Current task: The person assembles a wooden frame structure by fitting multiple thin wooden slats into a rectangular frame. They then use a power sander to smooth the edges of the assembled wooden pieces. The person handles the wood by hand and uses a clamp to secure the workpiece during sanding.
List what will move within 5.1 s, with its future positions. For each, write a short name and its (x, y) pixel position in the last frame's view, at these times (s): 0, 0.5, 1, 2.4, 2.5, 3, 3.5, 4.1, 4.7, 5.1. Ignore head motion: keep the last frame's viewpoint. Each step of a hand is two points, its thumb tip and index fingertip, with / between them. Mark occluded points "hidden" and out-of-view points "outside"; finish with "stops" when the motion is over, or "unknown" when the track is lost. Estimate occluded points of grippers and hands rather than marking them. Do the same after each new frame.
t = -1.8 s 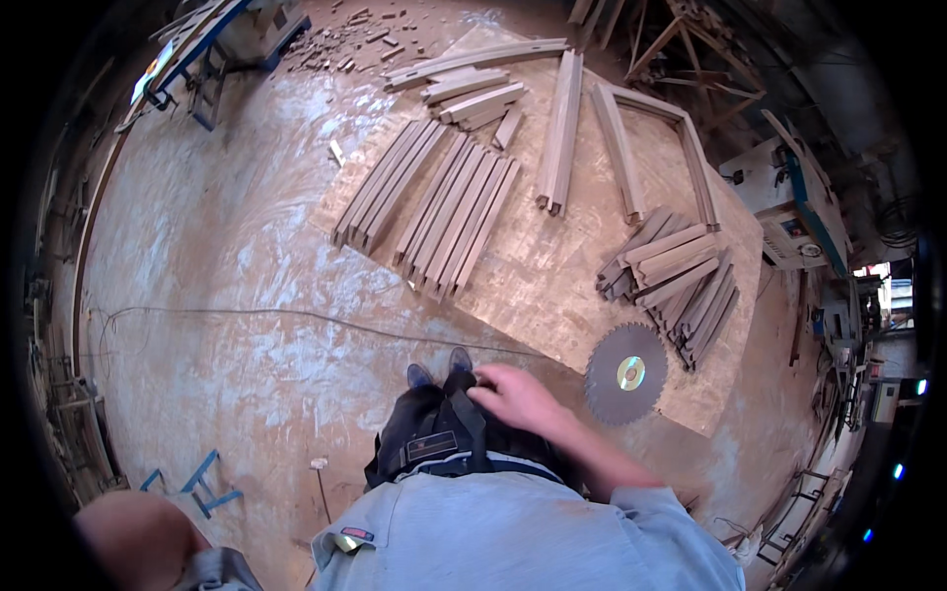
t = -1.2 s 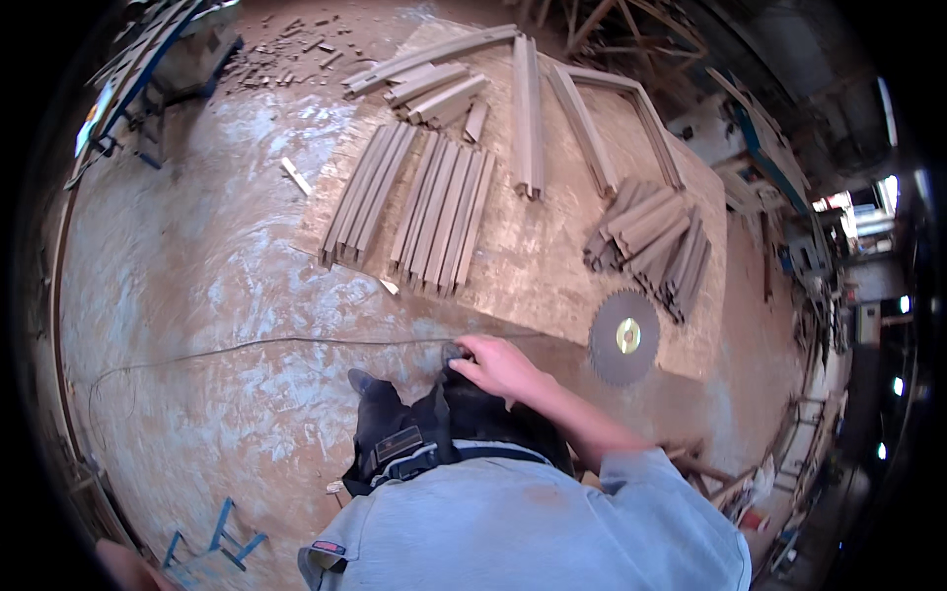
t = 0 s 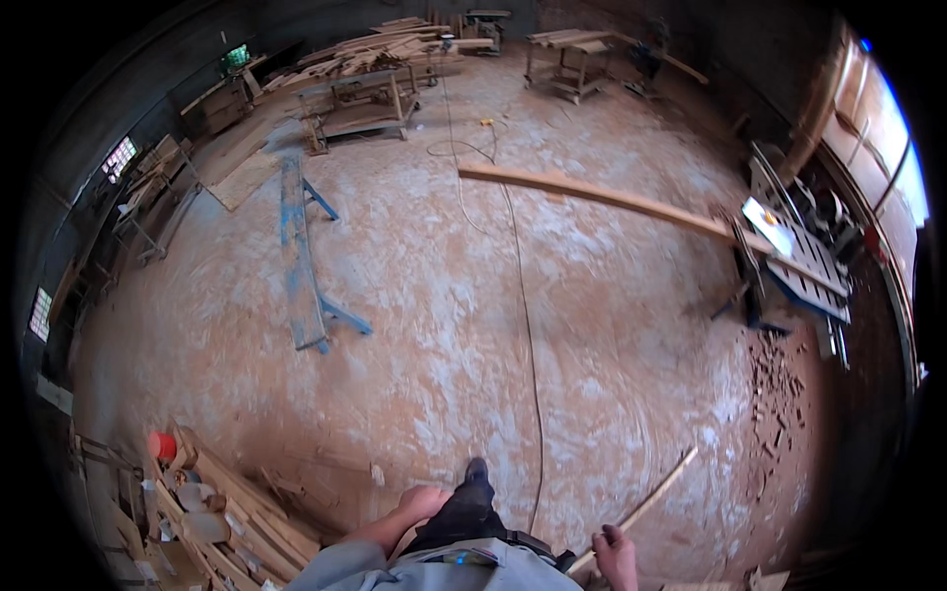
left hand: (449, 492)/(438, 495) (383, 369)/(379, 384) (346, 333)/(346, 350) (372, 145)/(368, 153) (380, 119)/(376, 126) (407, 63)/(405, 62) (414, 63)/(412, 63) (420, 56)/(418, 55) (414, 58)/(412, 59) (413, 59)/(412, 60)
right hand: (594, 537)/(600, 530) (503, 328)/(511, 323) (459, 161)/(465, 161) (451, 80)/(457, 86) (450, 76)/(456, 82) (450, 58)/(456, 62) (447, 54)/(456, 56) (444, 54)/(452, 58) (455, 43)/(455, 51) (470, 43)/(468, 53)

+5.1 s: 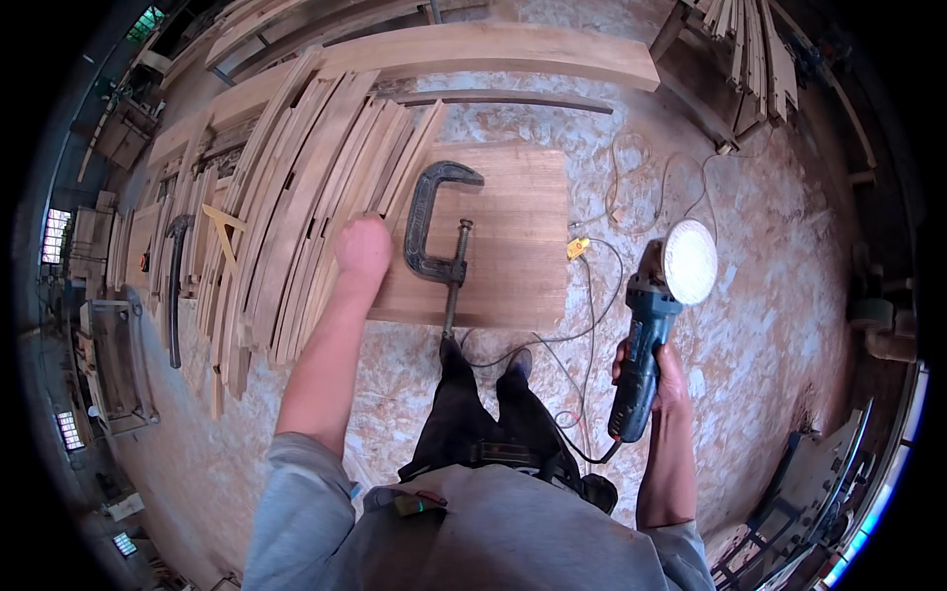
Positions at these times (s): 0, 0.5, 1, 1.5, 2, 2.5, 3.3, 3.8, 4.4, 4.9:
blue angle grinder with sanding disc: (651, 325) (672, 355) (684, 371) (698, 373) (683, 362) (684, 365) (670, 352) stops
grooved wooden slat: (377, 219) (378, 221) (471, 271) (477, 272) (477, 272) (477, 272) (489, 285) (494, 286) (501, 287) (507, 287)
left hand: (375, 227)/(372, 230) (378, 236)/(368, 220) (462, 278)/(480, 259) (569, 360)/(579, 314) (635, 430)/(630, 385) (556, 319)/(560, 274) (495, 292)/(502, 266) (494, 292)/(504, 266) unknown
right hand: (665, 343)/(632, 337) (703, 347)/(645, 355) (725, 364)/(672, 347) (720, 370)/(685, 339) (693, 358)/(663, 349) (684, 351)/(654, 347) (650, 351)/(637, 351) stops

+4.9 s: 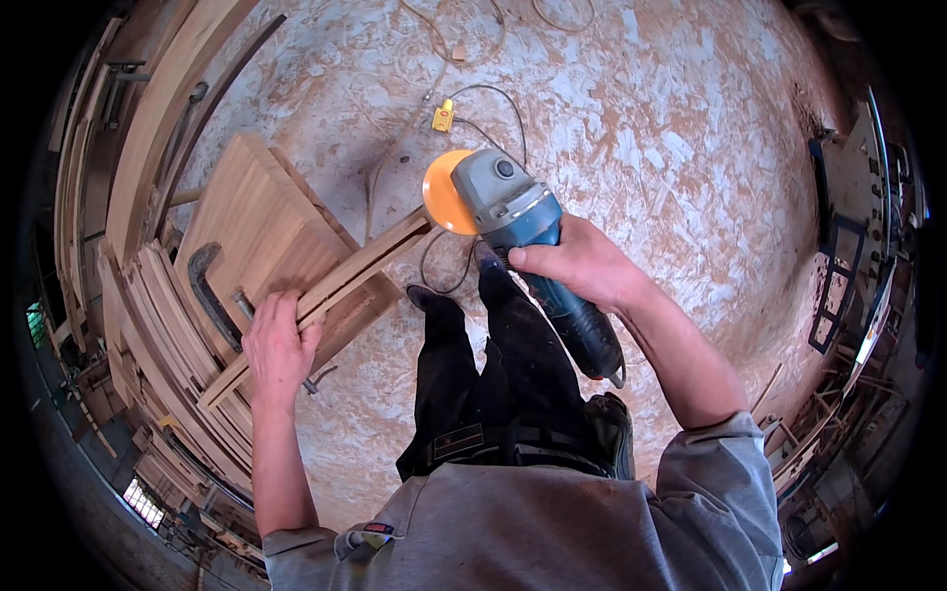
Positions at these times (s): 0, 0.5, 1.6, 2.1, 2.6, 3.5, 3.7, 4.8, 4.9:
blue angle grinder with sanding disc: (527, 248) (529, 250) (602, 244) (612, 257) (605, 256) (693, 292) (726, 301) (799, 123) (803, 98)
dark metal C-clamp: (210, 300) (210, 300) (210, 300) (210, 300) (225, 317) (248, 317) (268, 258) hidden hidden
grooved wooden slat: (326, 297) (327, 298) (270, 337) (201, 336) (201, 356) stops
left hand: (314, 320)/(296, 293) (315, 320)/(296, 294) (295, 337)/(274, 316) (217, 317)/(215, 329) (257, 326)/(229, 324) (244, 364)/(234, 353) (252, 323)/(243, 307) unknown
right hand: (511, 256)/(516, 250) (512, 257)/(516, 250) (599, 231)/(597, 233) (611, 237)/(608, 235) (605, 250)/(602, 247) (704, 271)/(682, 280) (740, 281)/(719, 290) (810, 117)/(794, 124) (813, 92)/(798, 105)

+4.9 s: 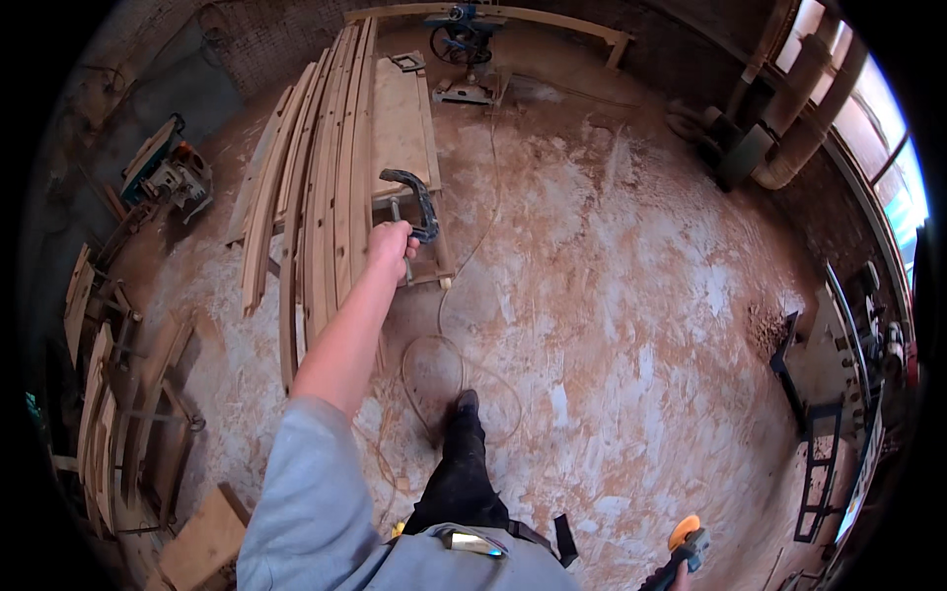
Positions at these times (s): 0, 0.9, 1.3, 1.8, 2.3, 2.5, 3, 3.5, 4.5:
blue angle grinder with sanding disc: (678, 558) (680, 474) (652, 484) (655, 553) outside outside outside outside outside
dark metal C-clamp: (422, 216) (396, 155) (396, 155) (396, 155) (396, 155) (396, 155) (396, 155) (396, 155) hidden
left hand: (409, 227)/(407, 228) (387, 219)/(385, 211) (432, 358)/(428, 338) (583, 470)/(581, 444) outside/(420, 573) outside outside outside outside
right hand: (688, 557)/(676, 556) (695, 458)/(681, 467) (652, 474)/(643, 468) (656, 550)/(650, 537) outside outside outside outside outside

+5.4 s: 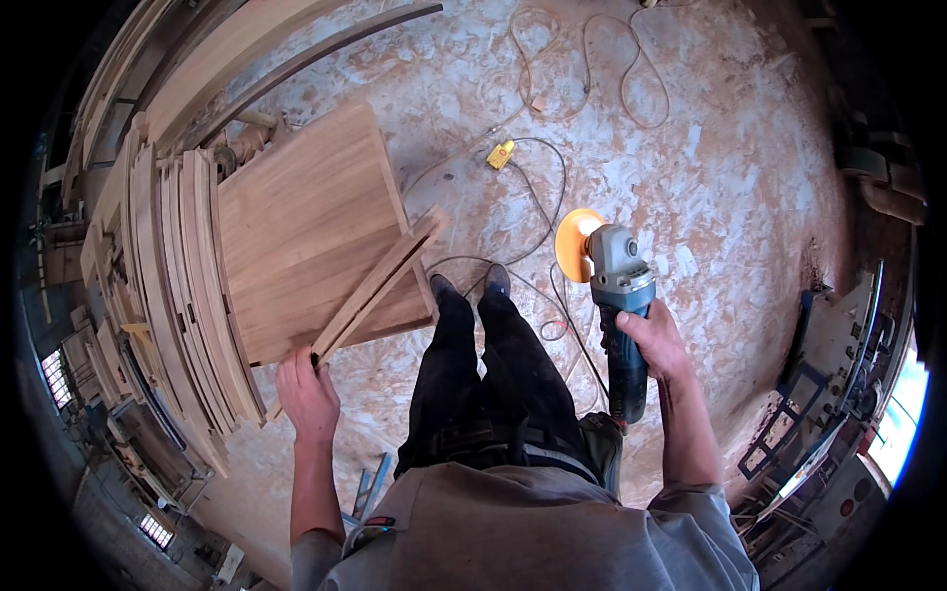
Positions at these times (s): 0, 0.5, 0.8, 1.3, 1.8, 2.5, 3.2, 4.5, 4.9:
blue angle grinder with sanding disc: (620, 310) (616, 296) (616, 294) (622, 295) (619, 299) (612, 289) (570, 271) (535, 254) (534, 254)
grooved wooden slat: (352, 315) (358, 314) (330, 292) (242, 271) stops
grooved wooden slat: (152, 288) (152, 288) (152, 288) (152, 288) (179, 302) (364, 300) (368, 329) (374, 331) (351, 312)
left hand: (322, 369)/(306, 347) (325, 369)/(309, 347) (314, 356)/(294, 334) (239, 282)/(211, 276) (191, 334)/(168, 321) (346, 364)/(324, 347) (377, 336)/(357, 311) (379, 343)/(363, 313) unknown
right hand: (617, 313)/(609, 304) (611, 305)/(604, 291) (613, 296)/(608, 283) (622, 290)/(616, 281) (616, 293)/(612, 288) (606, 295)/(599, 279) (563, 284)/(555, 268) (522, 272)/(524, 246) (519, 272)/(521, 247)

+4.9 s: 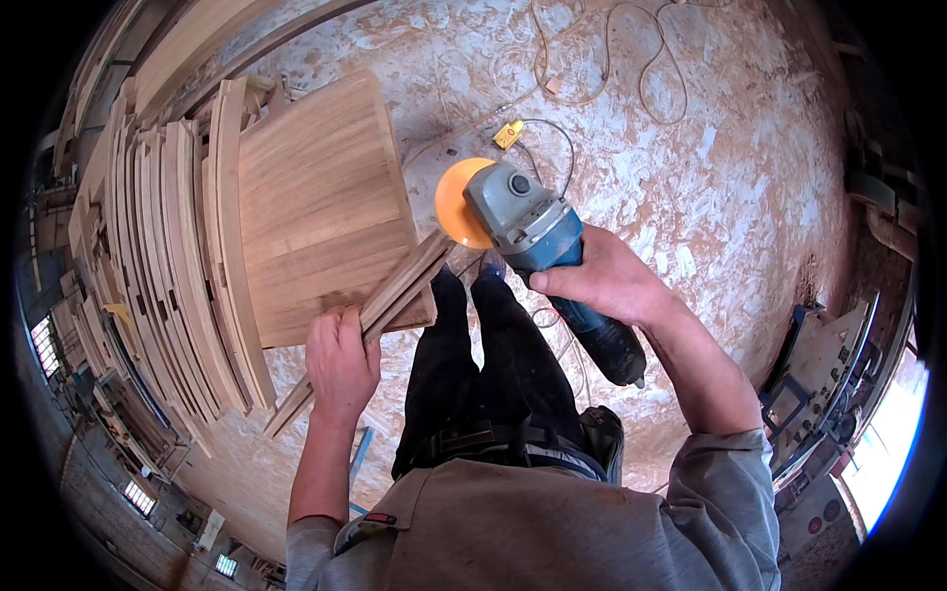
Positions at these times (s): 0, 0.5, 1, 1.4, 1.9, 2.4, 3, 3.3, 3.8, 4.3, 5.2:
blue angle grinder with sanding disc: (547, 263) (592, 256) (612, 294) (610, 297) (609, 278) (556, 262) (540, 257) (544, 256) (542, 257) (588, 257) (605, 294)
grooved wooden slat: (343, 304) (313, 276) (239, 231) (245, 256) stops
grooved wooden slat: (209, 266) (209, 266) (209, 266) (201, 253) (358, 309) (372, 331) (375, 334) (375, 333) (375, 333) (288, 270) (249, 259)
right hand: (531, 285)/(532, 250) (584, 272)/(579, 252) (609, 291)/(603, 274) (606, 293)/(600, 278) (604, 283)/(597, 267) (545, 286)/(545, 256) (524, 284)/(530, 250) (527, 280)/(534, 252) (527, 279)/(533, 254) (576, 268)/(577, 251) (602, 291)/(602, 276)

